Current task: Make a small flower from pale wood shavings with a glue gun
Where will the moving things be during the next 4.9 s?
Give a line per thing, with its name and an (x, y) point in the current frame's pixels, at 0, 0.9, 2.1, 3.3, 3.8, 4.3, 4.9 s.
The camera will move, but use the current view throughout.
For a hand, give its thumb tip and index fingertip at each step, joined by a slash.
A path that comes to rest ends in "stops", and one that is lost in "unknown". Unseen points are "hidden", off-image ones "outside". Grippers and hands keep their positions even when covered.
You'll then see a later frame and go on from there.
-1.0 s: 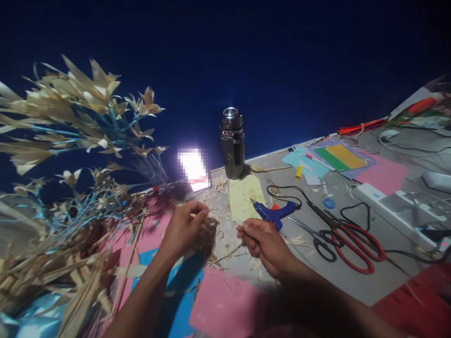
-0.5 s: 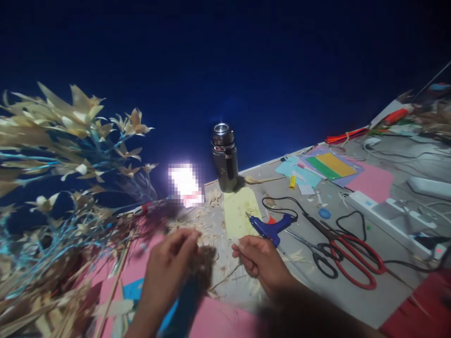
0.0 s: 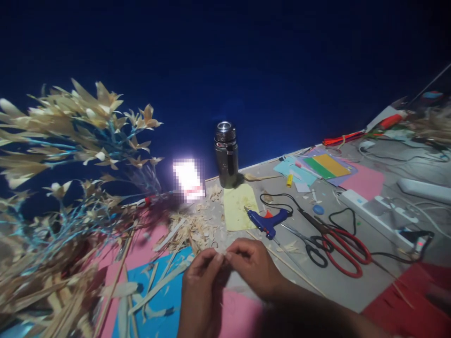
thin pale wood shaving strip: (223, 253) (262, 264) (190, 329) outside (219, 302) (228, 303) (227, 319)
left hand: (223, 256)/(217, 256) (200, 296)/(201, 287) (120, 296)/(113, 308) unknown
right hand: (226, 257)/(224, 263) (268, 261)/(263, 266) (198, 314)/(197, 312) outside (229, 311)/(225, 311) (223, 298)/(225, 303) (224, 306)/(238, 297)

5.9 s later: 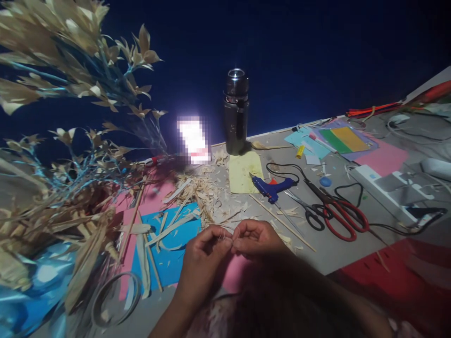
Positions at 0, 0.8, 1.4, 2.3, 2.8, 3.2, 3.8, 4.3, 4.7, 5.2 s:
thin pale wood shaving strip: (232, 239) (237, 241) (239, 242) (241, 246) (241, 250) (235, 249) (236, 243) (226, 246) (229, 231) (231, 248)
left hand: (234, 238)/(231, 240) (234, 245)/(233, 241) (239, 245)/(234, 255) (236, 251)/(231, 253) (239, 253)/(234, 261) (232, 246)/(232, 250) (239, 256)/(235, 262) (229, 249)/(226, 255) (228, 246)/(224, 231) (230, 246)/(229, 245)
right hand: (232, 244)/(235, 244) (236, 243)/(240, 237) (236, 245)/(239, 241) (237, 252)/(238, 247) (234, 258)/(240, 249) (233, 250)/(239, 248) (240, 234)/(241, 236) (249, 219)/(252, 222) (235, 239)/(237, 239) (236, 253)/(236, 251)

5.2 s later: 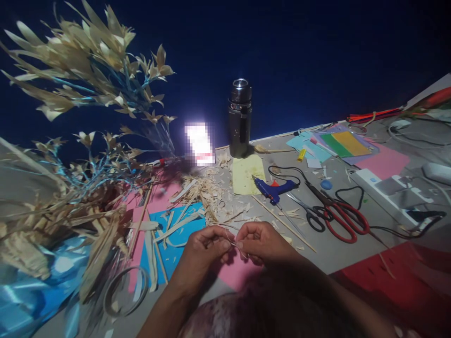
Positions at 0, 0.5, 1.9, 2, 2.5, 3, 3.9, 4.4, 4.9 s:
thin pale wood shaving strip: (234, 244) (232, 239) (224, 239) (224, 240) (223, 244) (222, 250) (217, 243) (232, 242) (234, 253)
left hand: (233, 242)/(232, 242) (230, 238)/(229, 244) (223, 234)/(223, 234) (221, 234)/(221, 234) (218, 235)/(219, 239) (214, 238)/(210, 249) (209, 235)/(211, 238) (231, 243)/(233, 247) (236, 247)/(236, 259)
right hand: (239, 249)/(239, 248) (234, 238)/(235, 255) (227, 243)/(231, 259) (228, 244)/(232, 260) (228, 248)/(231, 264) (228, 253)/(230, 268) (232, 251)/(237, 267) (237, 241)/(238, 252) (245, 226)/(233, 225)

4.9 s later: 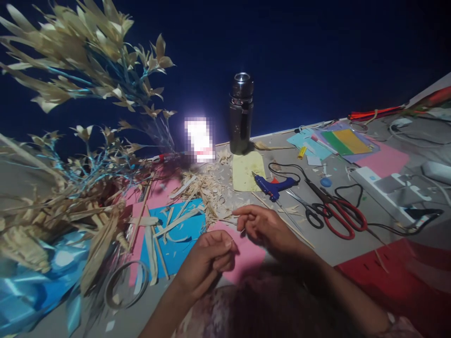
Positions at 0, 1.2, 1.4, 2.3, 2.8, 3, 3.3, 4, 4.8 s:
thin pale wood shaving strip: (233, 248) (232, 230) (234, 232) (231, 233) (228, 230) (222, 222) (223, 223) (228, 238) (229, 232)
left hand: (236, 242)/(235, 254) (238, 235)/(232, 250) (239, 235)/(234, 248) (230, 236)/(226, 243) (229, 232)/(224, 244) (212, 226)/(212, 248) (211, 227)/(211, 249) (218, 238)/(214, 241) (225, 241)/(226, 246)
right hand: (245, 221)/(232, 221) (232, 225)/(231, 228) (232, 224)/(233, 229) (229, 237)/(231, 237) (234, 234)/(230, 236) (238, 230)/(234, 235) (240, 232)/(237, 237) stops

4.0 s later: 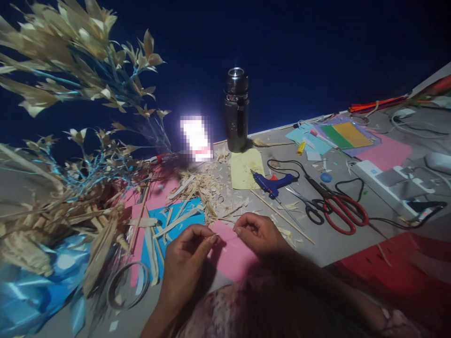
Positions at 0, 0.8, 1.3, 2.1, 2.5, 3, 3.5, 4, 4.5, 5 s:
left hand: (217, 238)/(213, 240) (225, 241)/(225, 246) (226, 239)/(224, 237) (229, 237)/(224, 229) (225, 235)/(223, 230) (223, 238)/(227, 240) (225, 237)/(228, 245) (220, 229)/(220, 235) (218, 228)/(216, 232) (223, 232)/(218, 234)
right hand: (236, 232)/(238, 236) (238, 231)/(237, 236) (232, 234)/(232, 239) (228, 236)/(232, 241) (226, 242)/(231, 245) (229, 238)/(232, 240) (230, 242)/(232, 246) (223, 238)/(228, 243) (223, 242)/(226, 245) (221, 233)/(222, 248)

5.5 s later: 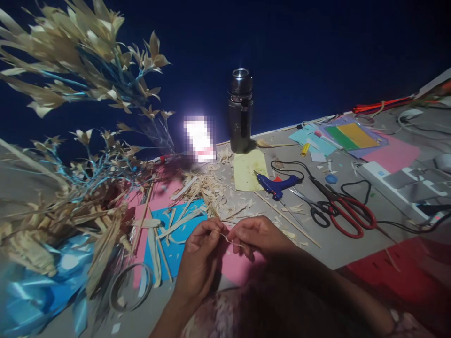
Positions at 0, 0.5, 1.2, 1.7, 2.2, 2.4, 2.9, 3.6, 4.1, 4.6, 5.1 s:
thin pale wood shaving strip: (226, 238) (224, 235) (229, 238) (224, 231) (231, 237) (230, 234) (234, 238) (233, 231) (232, 235) (237, 229) (230, 232)
left hand: (223, 231)/(218, 235) (218, 234)/(215, 238) (231, 237)/(231, 245) (211, 231)/(216, 237) (226, 238)/(228, 242) (227, 236)/(228, 242) (234, 238)/(237, 242) (234, 235)/(229, 233) (235, 237)/(231, 236) (234, 227)/(228, 233) (237, 233)/(234, 236)
right hand: (233, 230)/(229, 243) (229, 241)/(232, 246) (236, 238)/(238, 247) (239, 237)/(240, 244) (238, 238)/(236, 242) (236, 235)/(230, 228) (241, 231)/(236, 239) (238, 232)/(234, 237) (235, 239)/(234, 242) (239, 233)/(237, 234) (233, 235)/(235, 235)

